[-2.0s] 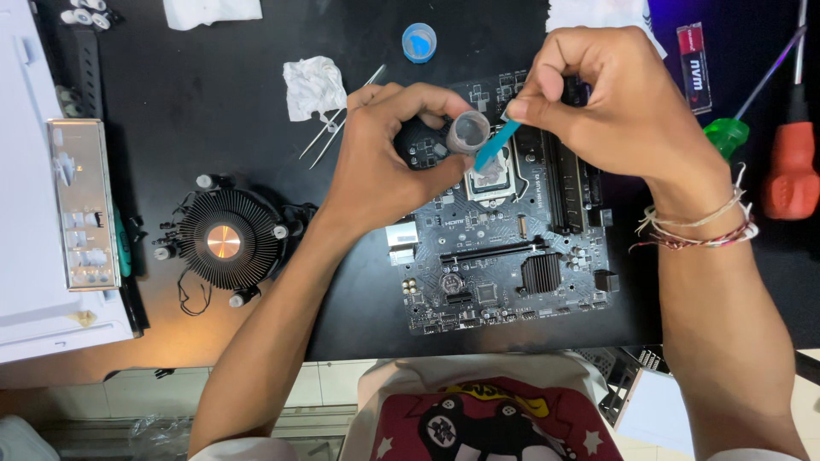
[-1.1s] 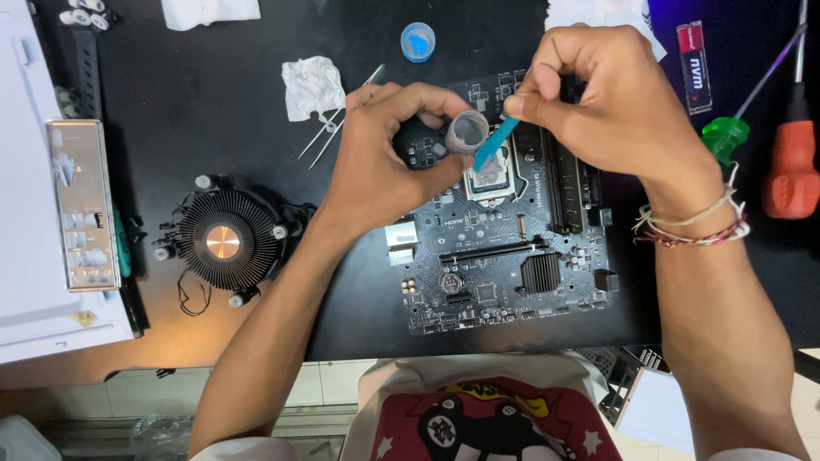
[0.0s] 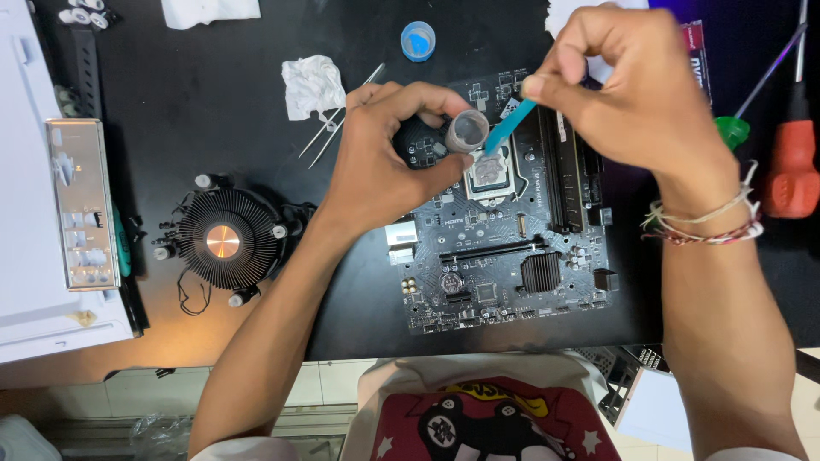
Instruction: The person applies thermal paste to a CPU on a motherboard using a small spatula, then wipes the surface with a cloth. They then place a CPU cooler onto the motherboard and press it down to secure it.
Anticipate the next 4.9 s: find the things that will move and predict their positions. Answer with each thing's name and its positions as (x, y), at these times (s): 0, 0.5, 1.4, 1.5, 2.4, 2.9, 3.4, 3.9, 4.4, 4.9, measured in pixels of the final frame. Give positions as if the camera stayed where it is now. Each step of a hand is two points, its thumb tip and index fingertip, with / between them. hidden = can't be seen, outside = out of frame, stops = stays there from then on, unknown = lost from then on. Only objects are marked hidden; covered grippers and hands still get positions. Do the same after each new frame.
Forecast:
blue plastic spatula: (510, 123) (498, 129) (509, 131) (506, 137) (503, 134) (515, 127) (533, 96) (542, 95) (533, 102) (508, 131)
left hand: (469, 163)/(466, 124) (466, 161)/(465, 127) (469, 160)/(465, 126) (468, 162)/(468, 124) (470, 161)/(466, 127) (471, 160)/(465, 126) (469, 166)/(467, 127) (465, 166)/(449, 126) (455, 159)/(454, 122) (451, 156)/(449, 123)
right hand: (527, 82)/(576, 87) (512, 86)/(562, 93) (522, 90)/(575, 92) (516, 98)/(568, 98) (516, 90)/(574, 99) (531, 88)/(581, 94) (565, 51)/(635, 63) (581, 54)/(648, 84) (570, 61)/(638, 88) (531, 89)/(581, 108)

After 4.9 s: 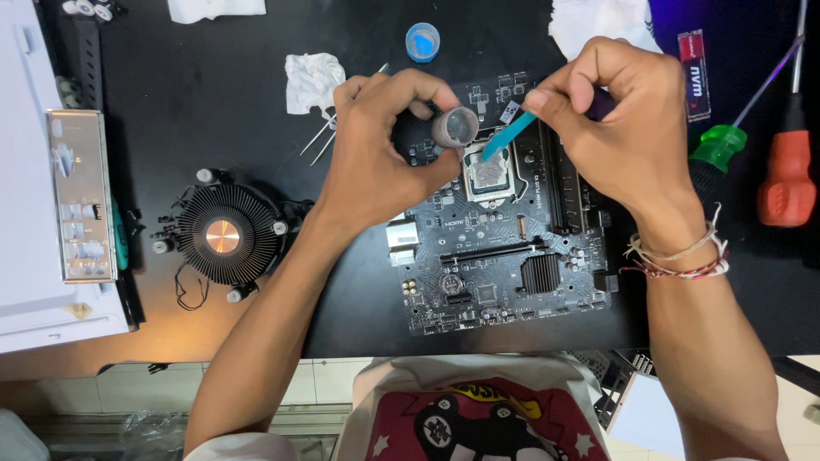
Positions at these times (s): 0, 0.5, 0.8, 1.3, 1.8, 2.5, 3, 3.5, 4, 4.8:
blue plastic spatula: (509, 133) (498, 134) (508, 131) (522, 131) (519, 143) (523, 147) (524, 142) (504, 135) (501, 133) (523, 123)
right hand: (533, 93)/(582, 113) (522, 94)/(576, 117) (535, 92)/(588, 115) (549, 90)/(597, 116) (543, 103)/(597, 121) (545, 107)/(600, 124) (548, 105)/(601, 121) (528, 95)/(583, 120) (526, 94)/(576, 121) (549, 79)/(617, 106)

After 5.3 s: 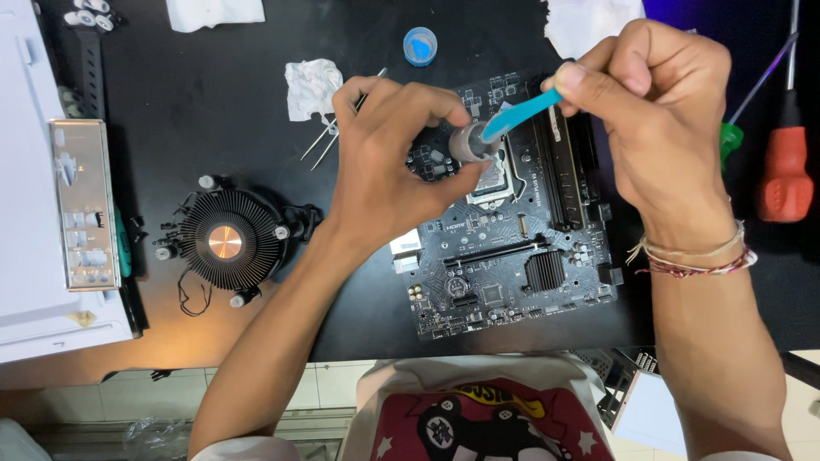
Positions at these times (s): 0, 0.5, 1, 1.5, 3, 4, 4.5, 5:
blue plastic spatula: (521, 113) (526, 109) (548, 98) (534, 101) (350, 89) (292, 132) (276, 127) (276, 123)
small thermal paste jar: (474, 142) (474, 138) (473, 137) (454, 126) (275, 137) (271, 143) stops
small crumpled white tissue: (313, 88) (313, 88) (313, 88) (313, 88) (313, 88) (233, 109) (169, 138) (173, 181)
left hand: (478, 160)/(458, 133) (487, 157)/(461, 123) (482, 154)/(459, 121) (451, 159)/(444, 118) (310, 156)/(237, 98) (219, 115)/(206, 104) (153, 136)/(136, 126) (154, 159)/(157, 166)
right hand: (556, 75)/(635, 103) (564, 68)/(647, 113) (593, 52)/(687, 105) (565, 102)/(646, 94) (375, 89)/(413, 74) (312, 121)/(334, 99) (295, 120)/(316, 96) (291, 49)/(315, 80)

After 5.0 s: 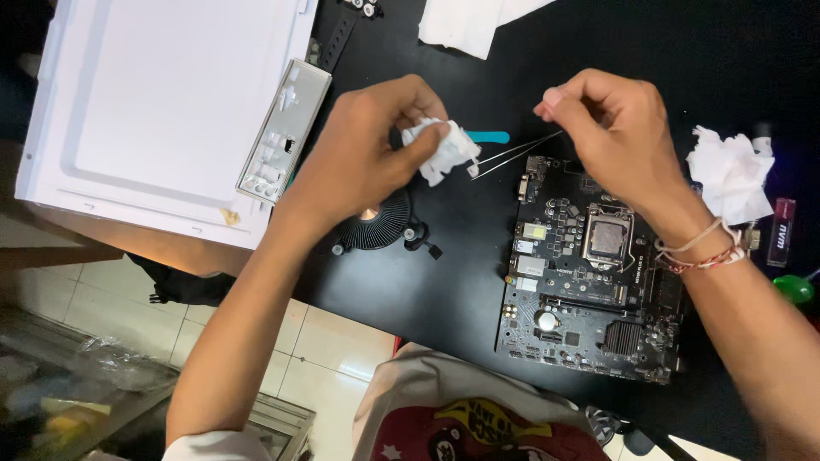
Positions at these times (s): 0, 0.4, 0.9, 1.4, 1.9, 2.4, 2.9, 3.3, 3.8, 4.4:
small crumpled white tissue: (443, 149) (511, 193) (515, 207) (602, 198) (644, 223) (647, 250) (654, 279) (652, 281) (648, 263) (627, 263)
metal tweezers: (515, 154) (534, 145) (580, 127) (752, 203) (737, 254) (728, 314) (689, 342) (654, 348) (681, 340) (673, 327)
left hand: (440, 128)/(438, 133) (489, 179)/(507, 168) (513, 196)/(510, 189) (576, 197)/(615, 179) (625, 231)/(645, 214) (629, 249)/(638, 249) (637, 287)/(660, 250) (610, 324)/(646, 293) (612, 268)/(634, 266) (609, 267)/(630, 266)
right hand: (550, 94)/(546, 121) (558, 150)/(546, 134) (634, 110)/(623, 108) outside/(792, 143) (756, 241)/(746, 218) (737, 317)/(749, 325) (680, 340)/(699, 365) (643, 336)/(660, 363) (686, 348)/(707, 381) (680, 337)/(708, 367)

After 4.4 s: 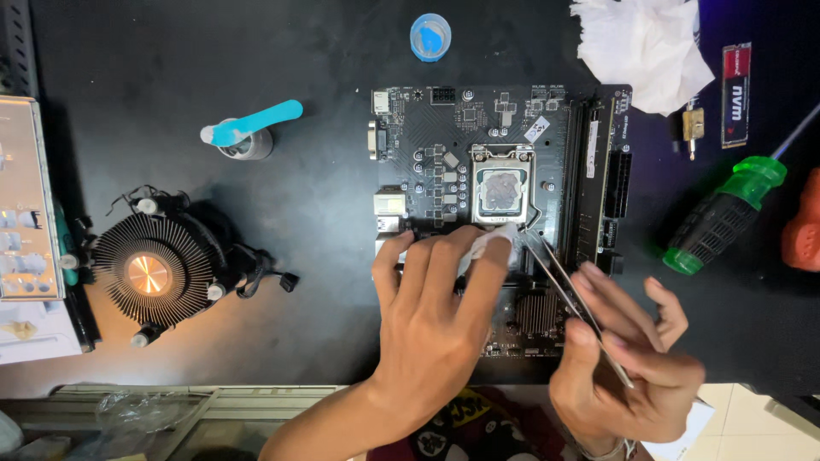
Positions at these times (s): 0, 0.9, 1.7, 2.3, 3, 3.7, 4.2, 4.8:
small crumpled white tissue: (493, 242) (504, 228) (504, 230) (504, 227) stops
metal tweezers: (575, 305) (552, 296) (550, 289) (545, 285) (543, 285) (546, 286) (545, 285) (540, 283)
left hand: (473, 254)/(499, 245) (493, 254)/(501, 234) (491, 252)/(500, 241) (485, 253)/(495, 239) stops
right hand: (584, 319)/(622, 355) (551, 285)/(575, 323) (555, 280)/(575, 320) (544, 280)/(567, 314) (539, 279)/(565, 310) (547, 279)/(574, 310) (542, 277)/(566, 310) (533, 276)/(560, 311)

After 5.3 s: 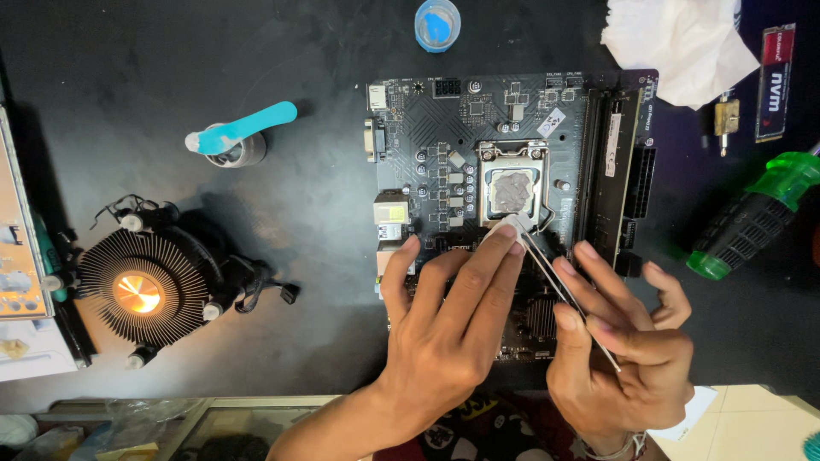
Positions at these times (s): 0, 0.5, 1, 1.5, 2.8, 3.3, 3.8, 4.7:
small crumpled white tissue: (515, 225) (513, 223) (512, 223) (527, 241) (353, 17) stops
metal tweezers: (570, 300) (564, 297) (568, 299) (609, 322) hidden outside outside (196, 55)
left hand: (501, 270)/(514, 250) (496, 268)/(511, 245) (500, 271)/(511, 252) (521, 299)/(544, 279) (301, 93)/(322, 106) (243, 66)/(261, 70) (298, 80)/(289, 82) (298, 333)/(296, 288)
right hand: (570, 293)/(603, 336) (559, 287)/(589, 329) (560, 295)/(598, 336) (607, 320)/(648, 360) (479, 55)/(559, 58) outside outside (362, 305)/(376, 294)

